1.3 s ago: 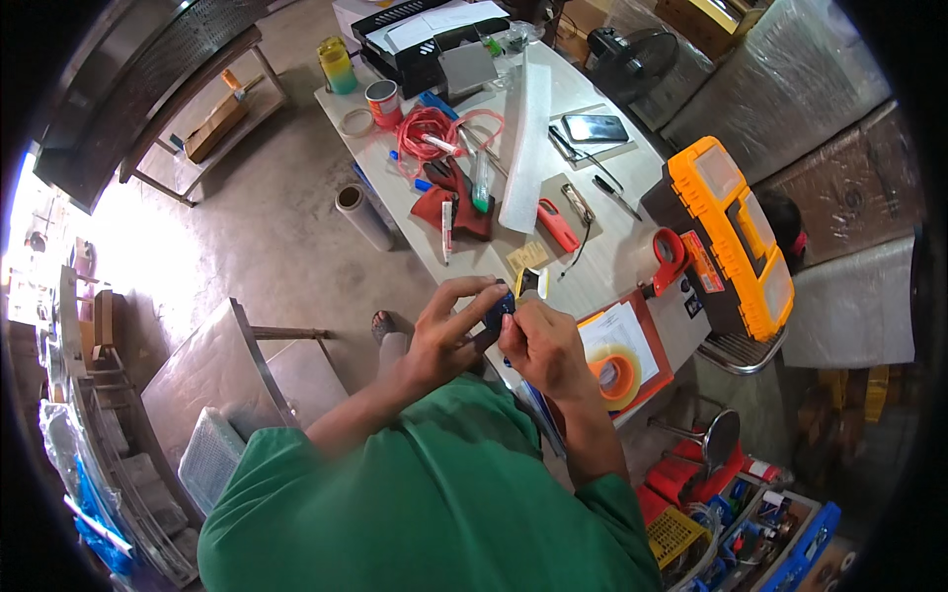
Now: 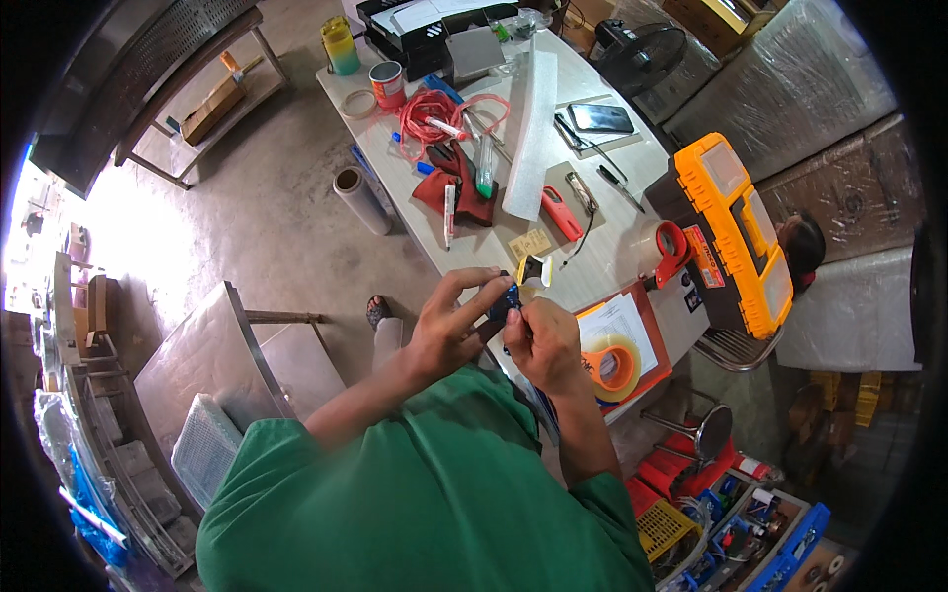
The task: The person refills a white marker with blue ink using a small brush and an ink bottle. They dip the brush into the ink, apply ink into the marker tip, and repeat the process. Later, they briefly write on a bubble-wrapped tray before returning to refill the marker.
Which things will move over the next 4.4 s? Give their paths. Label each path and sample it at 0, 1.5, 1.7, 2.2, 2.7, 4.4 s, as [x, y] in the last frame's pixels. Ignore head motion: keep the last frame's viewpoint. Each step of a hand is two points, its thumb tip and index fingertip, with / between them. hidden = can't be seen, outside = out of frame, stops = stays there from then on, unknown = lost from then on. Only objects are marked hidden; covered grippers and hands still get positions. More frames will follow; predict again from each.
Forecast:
blue ink bottle: [504, 303] [517, 309] stops
thin blue ink dropper: [515, 303] [558, 311] [558, 309] [542, 321] stops
left hand: [489, 318]/[508, 281] [519, 331]/[519, 283] [522, 336]/[522, 281] [517, 333]/[523, 286] [514, 336]/[525, 288] [514, 321]/[525, 284]
right hand: [504, 314]/[521, 324] [569, 302]/[569, 329] [573, 295]/[574, 328] [538, 323]/[556, 332] [526, 325]/[542, 333] [523, 319]/[542, 332]

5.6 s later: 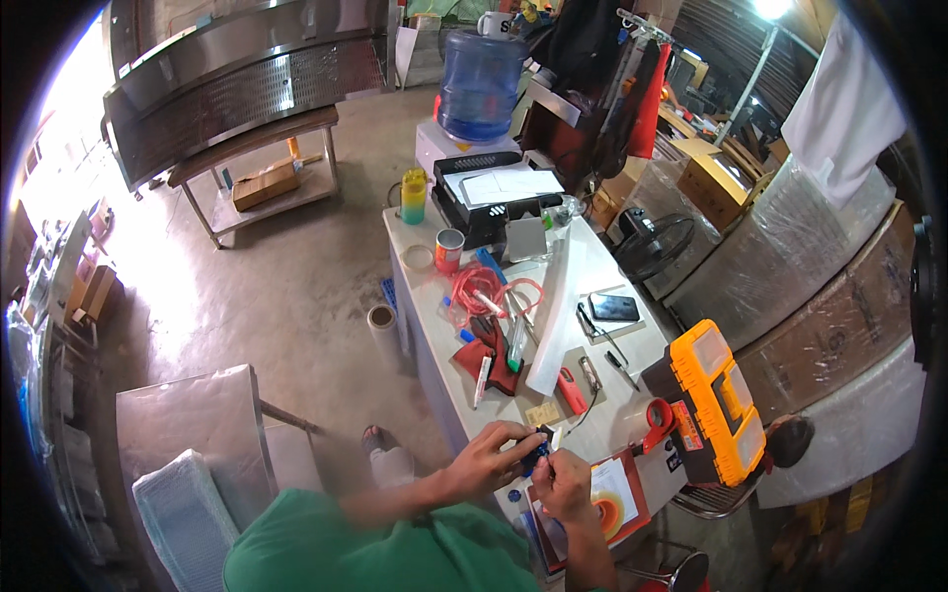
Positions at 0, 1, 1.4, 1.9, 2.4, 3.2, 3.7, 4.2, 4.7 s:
blue ink bottle: [535, 451] [547, 450] [554, 447] [561, 449] [551, 448] [537, 440] [525, 437] [512, 442] [513, 445]
thin blue ink dropper: [547, 457] hidden hidden hidden [562, 457] [555, 454] [551, 450] [572, 431] [572, 423]
left hand: [519, 468]/[543, 436] [522, 464]/[540, 436] [520, 456]/[534, 431] [530, 462]/[544, 430] [539, 466]/[545, 433] [531, 462]/[532, 424] [523, 457]/[519, 424] [511, 460]/[510, 430] [511, 463]/[510, 432]
right hand: [536, 460]/[545, 468] [538, 455]/[551, 469] [534, 453]/[548, 466] [552, 456]/[562, 471] [573, 454]/[574, 472] [570, 450]/[559, 467] [571, 446]/[557, 462] [589, 432]/[573, 450] [592, 424]/[575, 440]

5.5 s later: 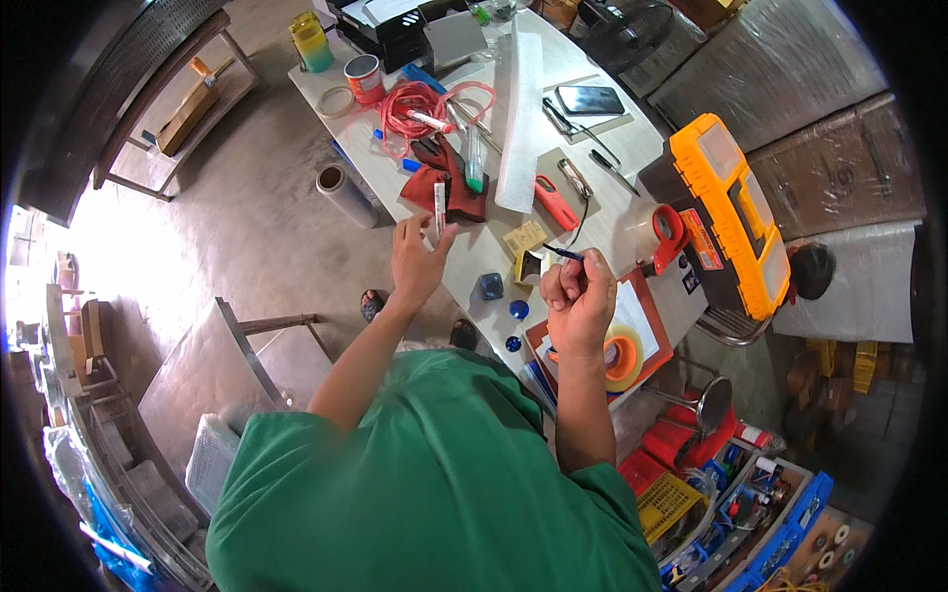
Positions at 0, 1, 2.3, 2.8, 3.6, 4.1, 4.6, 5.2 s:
thin blue ink dropper: [567, 253] [519, 341] [510, 358] [520, 368] [518, 367] hidden hidden hidden
white marker: [440, 210] [462, 327] [493, 351] [486, 347] [499, 352] stops
left hand: [452, 232]/[428, 220] [447, 314]/[441, 302] [460, 324]/[460, 317] [458, 323]/[463, 316] [475, 330]/[475, 322] stops
right hand: [594, 252]/[575, 277] [523, 347]/[545, 345] [519, 374]/[548, 378] [510, 372]/[543, 365] [523, 369]/[559, 378] [527, 366]/[566, 375] [529, 369]/[561, 371] [527, 373]/[552, 369]

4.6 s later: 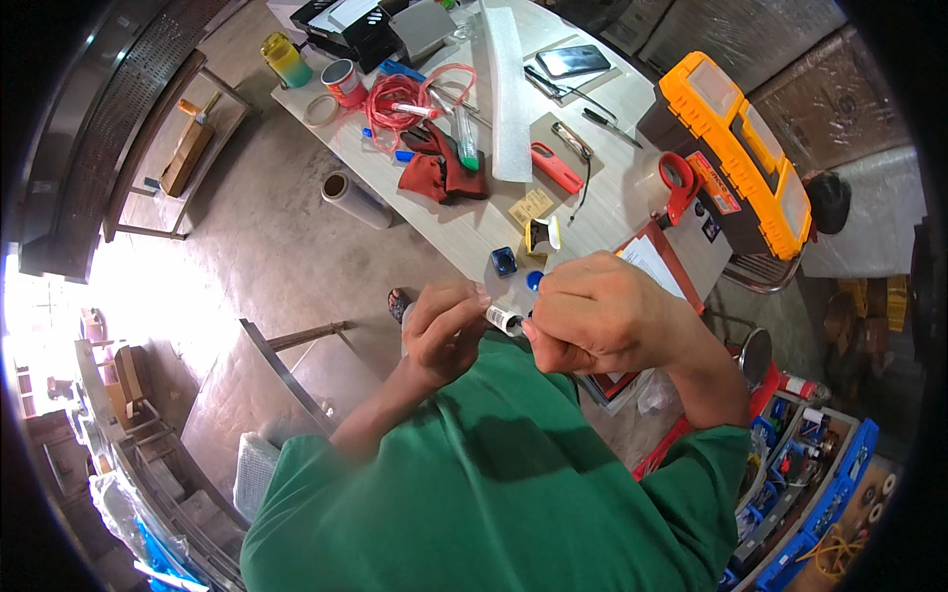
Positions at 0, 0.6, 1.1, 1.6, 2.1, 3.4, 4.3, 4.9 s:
thin blue ink dropper: hidden hidden [519, 344] [517, 331] [522, 327] [627, 298] [534, 272] [517, 264]
white marker: [502, 318] [504, 320] [499, 318] [495, 319] [502, 320] [406, 248] [433, 267] [467, 292]
left hand: [488, 309]/[481, 297] [488, 309]/[485, 297] [484, 305]/[480, 295] [482, 304]/[478, 294] [486, 306]/[483, 295] [407, 278]/[404, 226] [448, 271]/[443, 259] [482, 287]/[473, 280]
right hand: [537, 336]/[570, 332] [537, 340]/[560, 332] [532, 347]/[558, 340] [539, 354]/[561, 338] [538, 355]/[563, 340] [642, 312]/[646, 305] [540, 277]/[548, 285] [520, 268]/[533, 263]

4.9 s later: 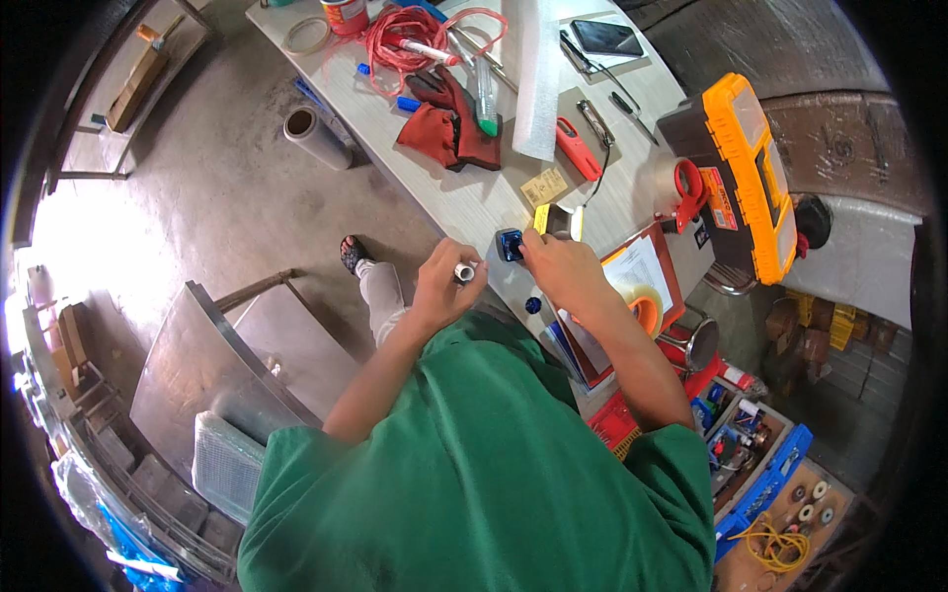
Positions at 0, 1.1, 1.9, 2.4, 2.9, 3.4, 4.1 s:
white marker: [464, 272] [477, 279] [488, 276] [479, 274] [482, 278] [502, 273] [508, 264]
left hand: [481, 267]/[473, 260] [502, 272]/[496, 238] [499, 268]/[503, 234] [495, 270]/[498, 236] [497, 269]/[502, 240] [489, 264]/[512, 232] [501, 257]/[516, 228]
right hand: [523, 251]/[537, 247] [521, 252]/[535, 249] [520, 264]/[532, 259] [504, 266]/[513, 261] [507, 270]/[521, 268] [517, 262]/[531, 262] [524, 255]/[534, 249]

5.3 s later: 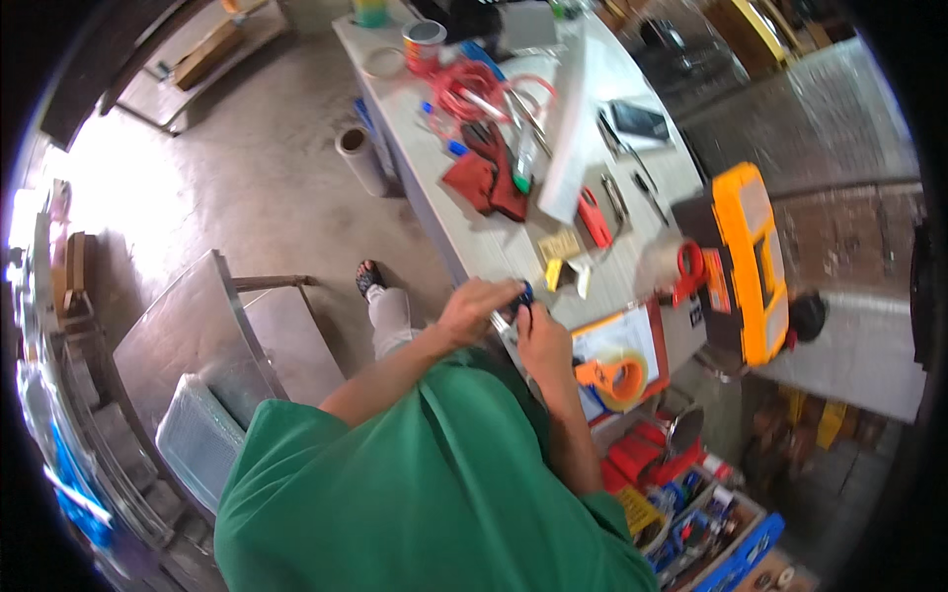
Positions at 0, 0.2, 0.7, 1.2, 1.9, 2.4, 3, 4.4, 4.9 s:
white marker: [499, 321] [494, 318] [488, 329] [486, 332] [485, 332] [485, 332] [486, 333] [483, 310] [481, 305]
left hand: [505, 315]/[520, 288] [506, 314]/[517, 283] [501, 317]/[513, 287] [498, 321]/[511, 291] [498, 318]/[513, 290] [496, 319]/[513, 291] [492, 319]/[514, 292] [505, 313]/[509, 275] [506, 311]/[505, 271]
right hand: [522, 309]/[529, 316] [521, 306]/[525, 318] [518, 312]/[523, 325] [511, 317]/[520, 327] [507, 317]/[517, 328] [505, 317]/[515, 326] [508, 315]/[516, 323] [531, 308]/[529, 322] [540, 309]/[534, 328]

